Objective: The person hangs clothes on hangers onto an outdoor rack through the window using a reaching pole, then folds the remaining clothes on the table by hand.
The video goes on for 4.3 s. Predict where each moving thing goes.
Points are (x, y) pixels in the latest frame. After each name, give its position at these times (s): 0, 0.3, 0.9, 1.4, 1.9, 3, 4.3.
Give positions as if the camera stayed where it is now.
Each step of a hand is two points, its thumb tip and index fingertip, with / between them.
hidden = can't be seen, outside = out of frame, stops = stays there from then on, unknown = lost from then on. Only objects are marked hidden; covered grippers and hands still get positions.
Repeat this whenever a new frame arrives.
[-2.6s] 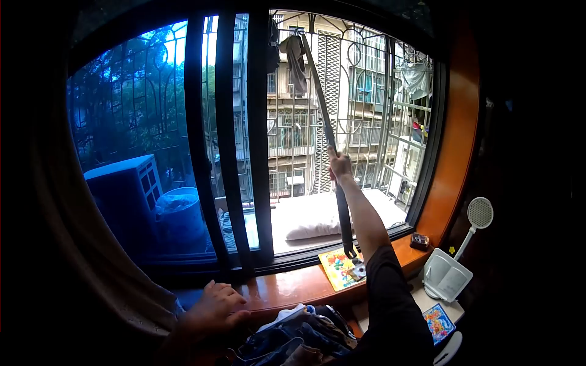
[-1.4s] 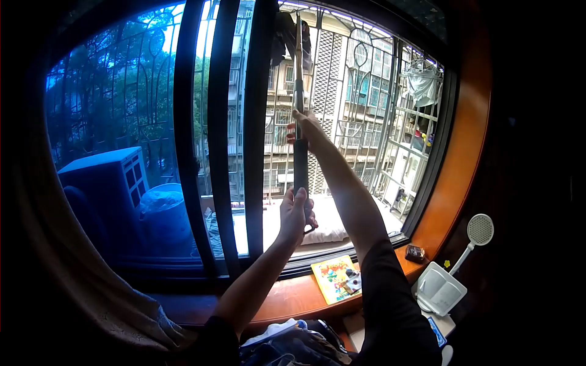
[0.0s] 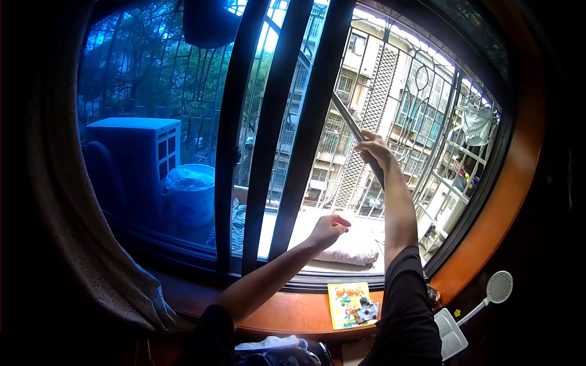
metal reaching pole: (337, 102) (355, 170) (451, 313) outside outside (395, 328) (424, 315)
black and tan garments on a hanger: hidden hidden outside outside outside outside (407, 245)
left hand: (344, 229)/(350, 225) (329, 269)/(335, 266) (222, 333)/(226, 332) outside/(217, 363) outside (510, 167)/(509, 164) (470, 330)/(482, 325)
right hand: (356, 149)/(355, 137) (375, 257)/(375, 250) outside outside outside outside outside

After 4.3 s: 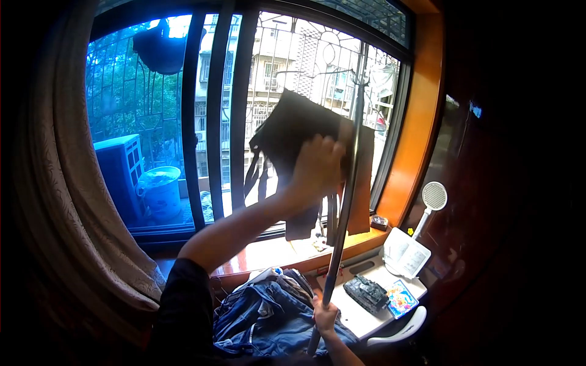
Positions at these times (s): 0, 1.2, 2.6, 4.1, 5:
metal reaching pole: (346, 206) (267, 96) (333, 255) (343, 262) (361, 217)
black and tan garments on a hanger: (311, 160) (250, 68) hidden hidden (203, 65)
blue jeans on a hanger: (270, 318) hidden (268, 323) (301, 246) (329, 189)
left hand: (334, 165)/(338, 160) (220, 246)/(222, 245) (229, 297)/(228, 297) (318, 127)/(320, 135) (379, 202)/(358, 174)
right hand: (315, 298)/(318, 308) (261, 100)/(267, 115) (339, 304)/(336, 315) outside (332, 305)/(332, 313)

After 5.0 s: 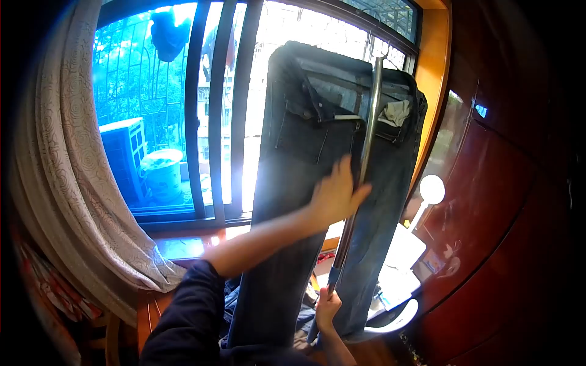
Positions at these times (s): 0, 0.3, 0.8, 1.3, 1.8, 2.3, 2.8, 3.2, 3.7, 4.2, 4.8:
metal reaching pole: (354, 203) (344, 191) (319, 155) (285, 95) (268, 91) (250, 93) (252, 98) (256, 83) (270, 89) (270, 76) (269, 74)
blue jeans on a hanger: (325, 174) (326, 173) (306, 134) (274, 85) (252, 92) (207, 98) (174, 91) (203, 86) (222, 105) (221, 106) (209, 94)
left hand: (368, 186)/(350, 158) (351, 189)/(342, 176) (324, 159)/(317, 148) (253, 219)/(254, 214) (239, 232)/(240, 230) (230, 237)/(231, 235) (229, 241)/(231, 240) (230, 246)/(232, 245) (228, 249)/(230, 248) (230, 255)/(233, 253) (245, 223)/(249, 222)
right hand: (322, 288)/(322, 297) (321, 290)/(322, 297) (318, 251)/(321, 255) (281, 156)/(283, 158) (272, 127)/(276, 134) (252, 108)/(260, 114) (252, 112)/(259, 118) (265, 112)/(271, 118) (279, 114)/(286, 118) (288, 104)/(292, 104) (290, 100)/(294, 98)

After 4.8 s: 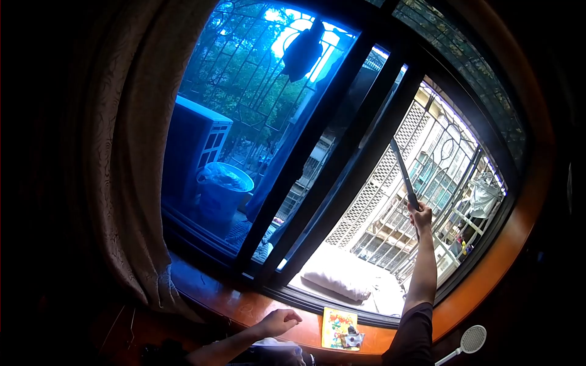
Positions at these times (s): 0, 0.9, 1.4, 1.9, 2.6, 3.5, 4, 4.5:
metal reaching pole: (401, 163) (406, 178) (405, 167) (395, 170) (388, 162) (373, 175) (376, 174) (387, 223)
blue jeans on a hanger: (325, 146) (334, 171) (337, 155) (338, 146) (330, 156) (335, 149) (331, 162) (331, 170)
left hand: (295, 322)/(299, 321) (347, 266)/(349, 263) (396, 212)/(384, 204) (407, 225)/(405, 216) (397, 202)/(398, 200) (382, 210)/(383, 210) (377, 190)/(377, 192) (386, 249)/(384, 252)
right hand: (410, 205)/(413, 204) (410, 231)/(419, 225) (412, 213)/(420, 207) (402, 230)/(403, 232) (392, 214)/(397, 214) (378, 211)/(376, 211) (380, 194)/(373, 197) (388, 299)/(380, 300)

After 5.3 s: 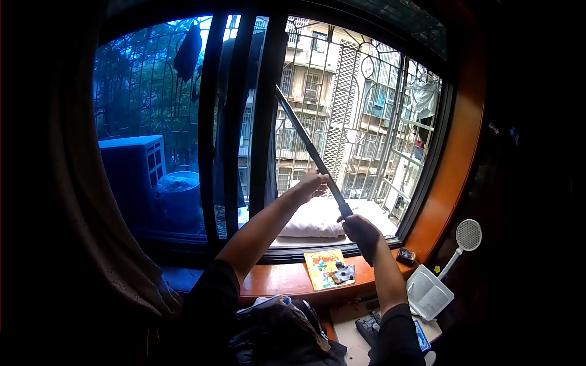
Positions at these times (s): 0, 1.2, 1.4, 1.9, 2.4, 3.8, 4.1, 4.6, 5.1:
metal reaching pole: (313, 153) (357, 292) (363, 295) (373, 290) (359, 291) (352, 265) (353, 251) (366, 231) (334, 159)
black jeans on a hanger: (279, 337) (279, 337) (266, 355) (265, 355) (266, 354) (356, 264) (365, 251) (368, 202) (334, 127)
left hand: (327, 175)/(329, 178) (219, 328)/(215, 322) (225, 325)/(221, 321) (222, 297)/(219, 298) (225, 321)/(223, 319) (358, 116)/(374, 103) (369, 105)/(384, 96) (363, 205)/(373, 183) (246, 289)/(252, 279)
right hand: (350, 217)/(342, 221) outside outside outside outside outside outside (339, 332)/(340, 339) (323, 217)/(326, 224)

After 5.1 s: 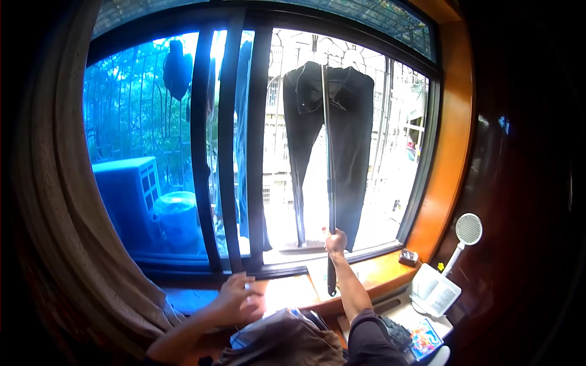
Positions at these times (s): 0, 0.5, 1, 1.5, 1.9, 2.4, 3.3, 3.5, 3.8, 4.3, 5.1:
metal reaching pole: (330, 169) (285, 126) (282, 152) (307, 176) (342, 268) (374, 321) (359, 286) (353, 273) (363, 269) (365, 271) (365, 203)
black jeans on a hanger: (328, 137) (287, 111) (264, 132) (271, 203) stops
brown T-shirt on a hanger: (293, 346) (293, 346) (293, 346) (293, 346) (293, 346) outside (316, 279) (324, 262) (326, 259) (336, 258) (359, 169)
left hand: (256, 307)/(261, 296) (237, 315)/(240, 311) (234, 331)/(237, 328) (260, 358)/(266, 354) (243, 357)/(245, 353) (233, 342)/(232, 342) (301, 164)/(318, 150) (317, 148)/(335, 136) (318, 140)/(334, 128) (344, 136)/(351, 126) (283, 273)/(287, 266)
right hand: (324, 228)/(327, 235) (284, 160)/(294, 170) (285, 187)/(293, 198) (310, 223)/(319, 237) (344, 329)/(352, 337) outside outside outside outside outside (357, 260)/(359, 268)

